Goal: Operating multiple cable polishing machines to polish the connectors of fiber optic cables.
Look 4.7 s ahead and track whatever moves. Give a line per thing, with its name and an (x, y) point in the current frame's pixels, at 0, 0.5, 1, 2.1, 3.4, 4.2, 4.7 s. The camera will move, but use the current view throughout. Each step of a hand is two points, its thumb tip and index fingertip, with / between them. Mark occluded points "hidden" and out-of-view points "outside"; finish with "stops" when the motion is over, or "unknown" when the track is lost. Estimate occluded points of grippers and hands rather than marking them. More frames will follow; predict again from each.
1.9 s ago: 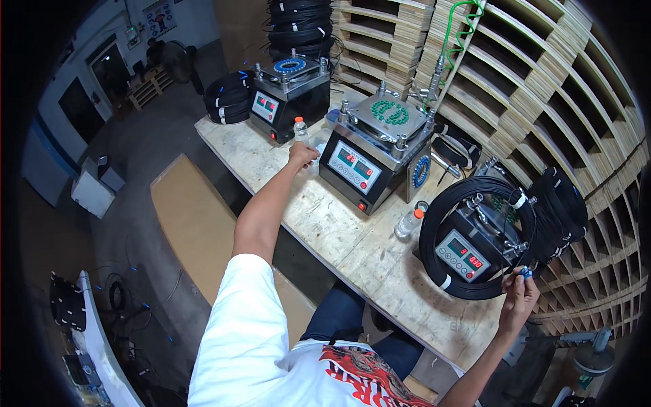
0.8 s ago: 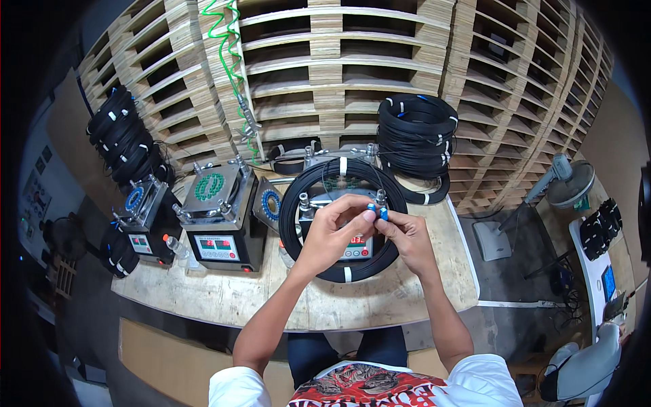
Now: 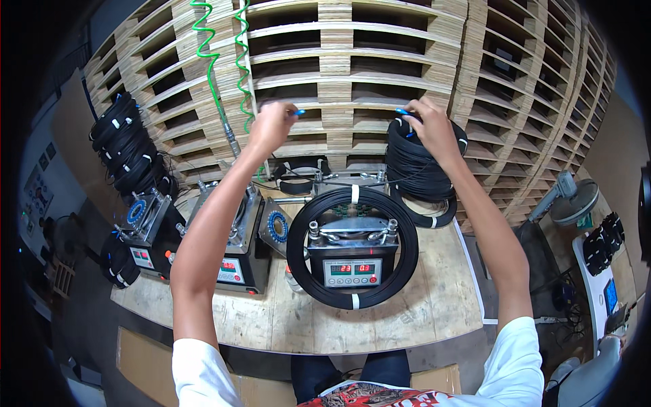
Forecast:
blue fiber connector: (299, 112) (339, 169) (343, 184) hidden (345, 188) stops
blue fiber connector: (403, 112) (364, 171) (359, 187) hidden (359, 186) stops
left hand: (294, 117)/(294, 112) (333, 168)/(332, 164) (332, 181)/(334, 182) (343, 188)/(348, 185) (335, 184)/(350, 183) (326, 184)/(346, 184) (326, 183)/(344, 184)
right hand: (407, 117)/(408, 109) (375, 168)/(369, 167) (366, 187)/(362, 183) (365, 194)/(365, 192) (366, 177)/(377, 179) (383, 167)/(382, 171) (387, 170)/(382, 166)

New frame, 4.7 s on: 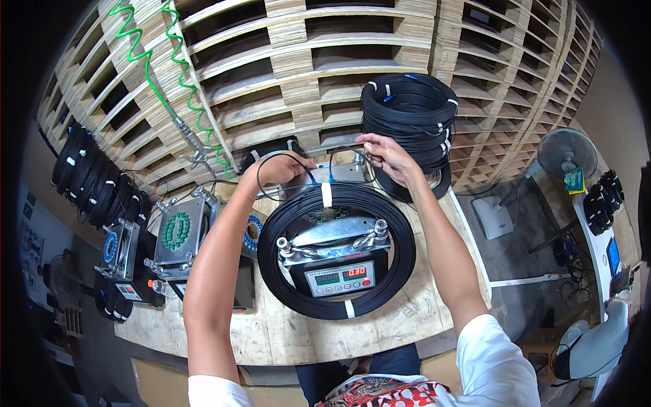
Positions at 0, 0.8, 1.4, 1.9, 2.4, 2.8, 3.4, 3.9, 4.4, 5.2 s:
left hand: (293, 174)/(314, 171) (284, 155)/(283, 150) (279, 154)/(278, 159) (270, 156)/(267, 156) (269, 168)/(266, 161) (298, 250)/(292, 227) (279, 252)/(272, 246) (279, 254)/(270, 256) (276, 255)/(271, 259) (267, 251)/(256, 231)
right hand: (363, 147)/(356, 142) (368, 153)/(366, 140) (369, 156)/(367, 143) (368, 159)/(365, 144) (380, 157)/(372, 146) (394, 206)/(385, 188) (389, 230)/(373, 210) (388, 230)/(374, 208) (367, 237)/(375, 208) (397, 235)/(400, 227)

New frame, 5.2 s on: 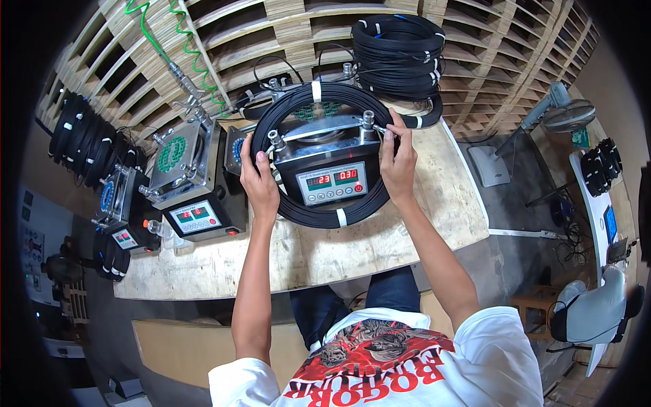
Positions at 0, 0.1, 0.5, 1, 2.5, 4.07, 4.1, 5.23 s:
right hand: (388, 136)/(391, 128) (387, 134)/(392, 127) (389, 128)/(392, 133) (384, 130)/(390, 135) (375, 169)/(395, 151) (361, 184)/(383, 147) (359, 185)/(382, 147) (361, 188)/(374, 147)

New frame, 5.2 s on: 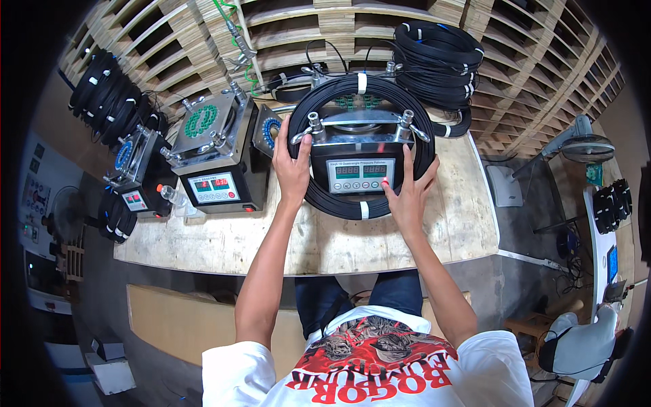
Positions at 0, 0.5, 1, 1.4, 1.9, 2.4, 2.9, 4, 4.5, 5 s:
left hand: (307, 136)/(291, 119) (309, 137)/(290, 117) (312, 131)/(295, 111) (308, 137)/(290, 119) (310, 136)/(290, 117) (308, 136)/(290, 118) (307, 136)/(289, 118) (306, 138)/(289, 121) (310, 144)/(291, 119) (306, 143)/(300, 139)
right hand: (386, 185)/(407, 146) (390, 181)/(412, 147) (420, 191)/(427, 172) (411, 186)/(397, 183) (401, 193)/(397, 185) (401, 190)/(397, 185) (395, 194)/(395, 182) (379, 186)/(386, 183) (414, 143)/(425, 136) (417, 128)/(423, 133)

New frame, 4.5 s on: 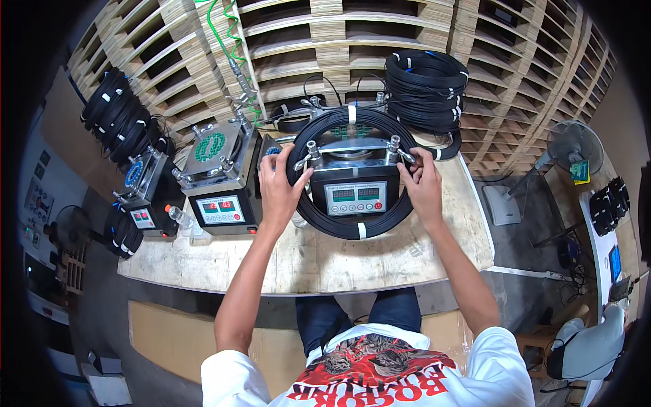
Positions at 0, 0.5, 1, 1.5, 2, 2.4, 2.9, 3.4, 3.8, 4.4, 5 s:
left hand: (308, 170)/(291, 147) (305, 169)/(300, 165) (296, 83)/(294, 86) (311, 100)/(307, 110) (292, 87)/(300, 81) (303, 166)/(299, 148) (301, 169)/(293, 144) (302, 173)/(293, 148) (302, 170)/(293, 148) (302, 171)/(292, 149) (305, 166)/(295, 159)
right hand: (402, 165)/(412, 158) (404, 152)/(410, 156) (401, 78)/(396, 75) (381, 96)/(386, 103) (403, 70)/(399, 64) (416, 205)/(410, 191) (384, 225)/(397, 196) (388, 225)/(394, 198) (380, 233)/(394, 194) (380, 208)/(407, 173) (409, 168)/(419, 157)

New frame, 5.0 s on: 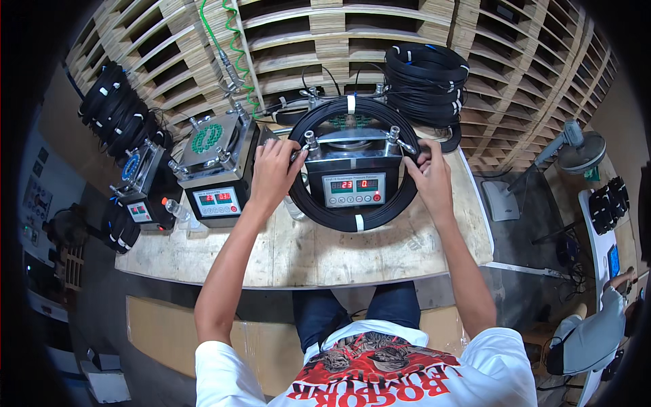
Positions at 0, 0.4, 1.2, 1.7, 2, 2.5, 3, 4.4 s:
left hand: (304, 156)/(294, 149) (304, 154)/(296, 149) (311, 88)/(305, 100) (313, 88)/(311, 94) (312, 88)/(309, 93) (282, 79)/(280, 76) (287, 132)/(293, 158) (308, 137)/(295, 123)
right hand: (410, 159)/(420, 148) (407, 144)/(415, 145) (387, 89)/(382, 94) (390, 87)/(377, 87) (385, 87)/(378, 90) (421, 63)/(412, 55) (415, 125)/(404, 127) (387, 179)/(411, 152)

